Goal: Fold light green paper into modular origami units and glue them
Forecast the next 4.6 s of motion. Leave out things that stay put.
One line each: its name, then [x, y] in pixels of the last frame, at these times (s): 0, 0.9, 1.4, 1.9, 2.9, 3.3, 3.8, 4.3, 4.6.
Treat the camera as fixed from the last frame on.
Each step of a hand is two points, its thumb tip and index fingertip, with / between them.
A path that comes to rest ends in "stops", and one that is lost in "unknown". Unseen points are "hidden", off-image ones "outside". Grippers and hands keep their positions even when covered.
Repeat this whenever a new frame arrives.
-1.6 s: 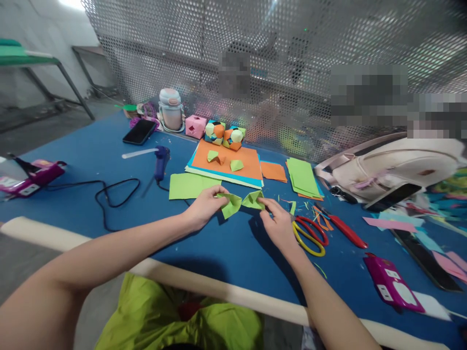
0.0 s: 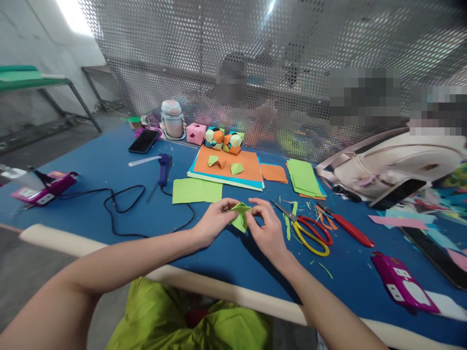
right hand: [250, 213]/[251, 219] [248, 211]/[247, 217] [244, 214]/[242, 216] [245, 213]/[240, 211] [246, 212]/[244, 212] [243, 214]/[244, 217] [250, 204]/[247, 211] stops

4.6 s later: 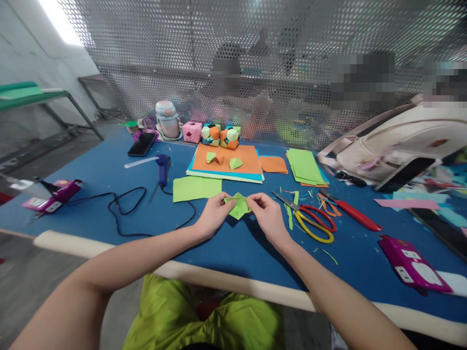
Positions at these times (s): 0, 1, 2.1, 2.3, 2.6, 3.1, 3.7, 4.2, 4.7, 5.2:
folded light green paper unit: [240, 204] [240, 208] [242, 206] [243, 205] [242, 203] [242, 200] [260, 188] [245, 199] [237, 199] [236, 201]
left hand: [238, 201]/[235, 204] [240, 203]/[241, 206] [233, 192]/[239, 199] [242, 209]/[245, 202] [239, 208]/[244, 201] [237, 196]/[237, 197] [234, 197]/[239, 193] [238, 202]/[234, 195] [233, 200]/[228, 199] [234, 203]/[231, 200]
right hand: [247, 199]/[247, 203] [243, 204]/[241, 204] [246, 202]/[244, 205] [246, 201]/[246, 201] [248, 199]/[250, 202] [250, 198]/[251, 203] [272, 186]/[272, 190] [255, 196]/[257, 200] [245, 200]/[243, 199] [243, 204]/[242, 198]

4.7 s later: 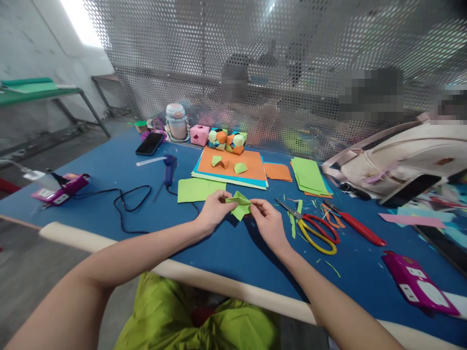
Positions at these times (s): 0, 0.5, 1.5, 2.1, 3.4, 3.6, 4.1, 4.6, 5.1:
left hand: [238, 203]/[232, 202] [238, 207]/[236, 203] [246, 208]/[251, 200] [242, 212]/[246, 202] [241, 213]/[239, 211] [241, 213]/[238, 212] [244, 207]/[242, 212] [241, 212]/[240, 213] [240, 213]/[241, 214]
right hand: [250, 205]/[248, 204] [247, 208]/[247, 203] [253, 204]/[253, 209] [253, 204]/[256, 209] [245, 212]/[245, 217] stops

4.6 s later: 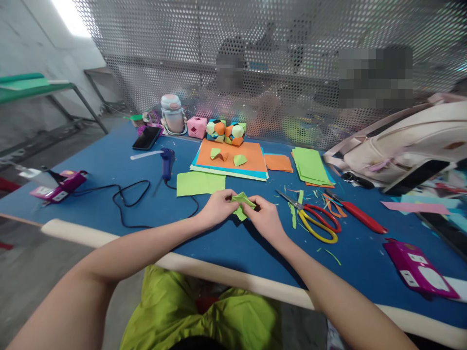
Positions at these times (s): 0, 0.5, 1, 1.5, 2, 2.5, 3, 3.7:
left hand: [240, 204]/[239, 205] [239, 205]/[240, 206] [237, 206]/[240, 206] [234, 200]/[236, 200] [231, 195]/[233, 196] [231, 197]/[236, 195] [230, 196]/[235, 194] [237, 207]/[238, 204]
right hand: [243, 204]/[244, 208] [245, 202]/[246, 209] [244, 205]/[243, 207] [246, 202]/[245, 205] [235, 211]/[238, 219] [233, 211]/[237, 219] [234, 211]/[237, 215] [248, 205]/[250, 209]

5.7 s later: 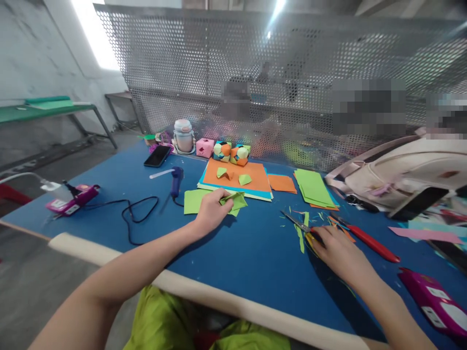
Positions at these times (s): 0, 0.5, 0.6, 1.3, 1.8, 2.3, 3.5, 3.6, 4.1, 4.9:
folded light green paper unit: [235, 204] [233, 207] [236, 210] [238, 226] [240, 229] [240, 225] [241, 228] stops
folded light green paper unit: [239, 200] [236, 203] [239, 206] [242, 222] [244, 225] [243, 223] [245, 225] stops
red and yellow scissors: [314, 236] [314, 236] [314, 236] [314, 236] [314, 236] [314, 237] [275, 258] [276, 259] [274, 261] [273, 262]
left hand: [230, 201]/[231, 202] [232, 206]/[224, 206] [235, 208]/[226, 208] [247, 217]/[244, 222] [249, 220]/[246, 224] [246, 218]/[245, 222] [250, 220]/[250, 220] stops

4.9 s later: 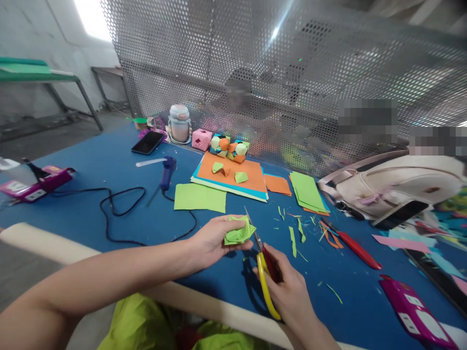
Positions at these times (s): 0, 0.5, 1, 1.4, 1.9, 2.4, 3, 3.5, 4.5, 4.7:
folded light green paper unit: [238, 232] [240, 234] [236, 233] [210, 210] [176, 198] [165, 201] [161, 196] [147, 194] [160, 195] [160, 196]
folded light green paper unit: [243, 229] [245, 231] [240, 225] [215, 205] [181, 194] [170, 198] [165, 192] [152, 190] [164, 191] [164, 192]
red and yellow scissors: [266, 266] [310, 245] [316, 251] stops
blue hot glue gun: [168, 170] [168, 170] [168, 170] [168, 170] [168, 170] [168, 170] [168, 170] [169, 167] [184, 205] [182, 205]
flat light green paper sheet: [188, 196] [188, 196] [188, 196] [188, 196] [191, 196] [194, 196] [170, 183] stops
left hand: [248, 225]/[248, 222] [250, 223]/[249, 226] [246, 221]/[245, 217] [215, 208]/[210, 208] [179, 194]/[181, 196] [170, 196]/[172, 200] [164, 193]/[163, 193] [150, 190]/[148, 192] [158, 191]/[163, 194] [158, 191]/[162, 195]
right hand: [257, 266]/[260, 247] [311, 249]/[314, 240] [239, 229]/[241, 221] [216, 210]/[219, 208] [191, 197]/[188, 188] [210, 211]/[208, 204] [189, 191]/[190, 190] [165, 169]/[167, 170] [175, 210]/[181, 212] [172, 207]/[180, 212]

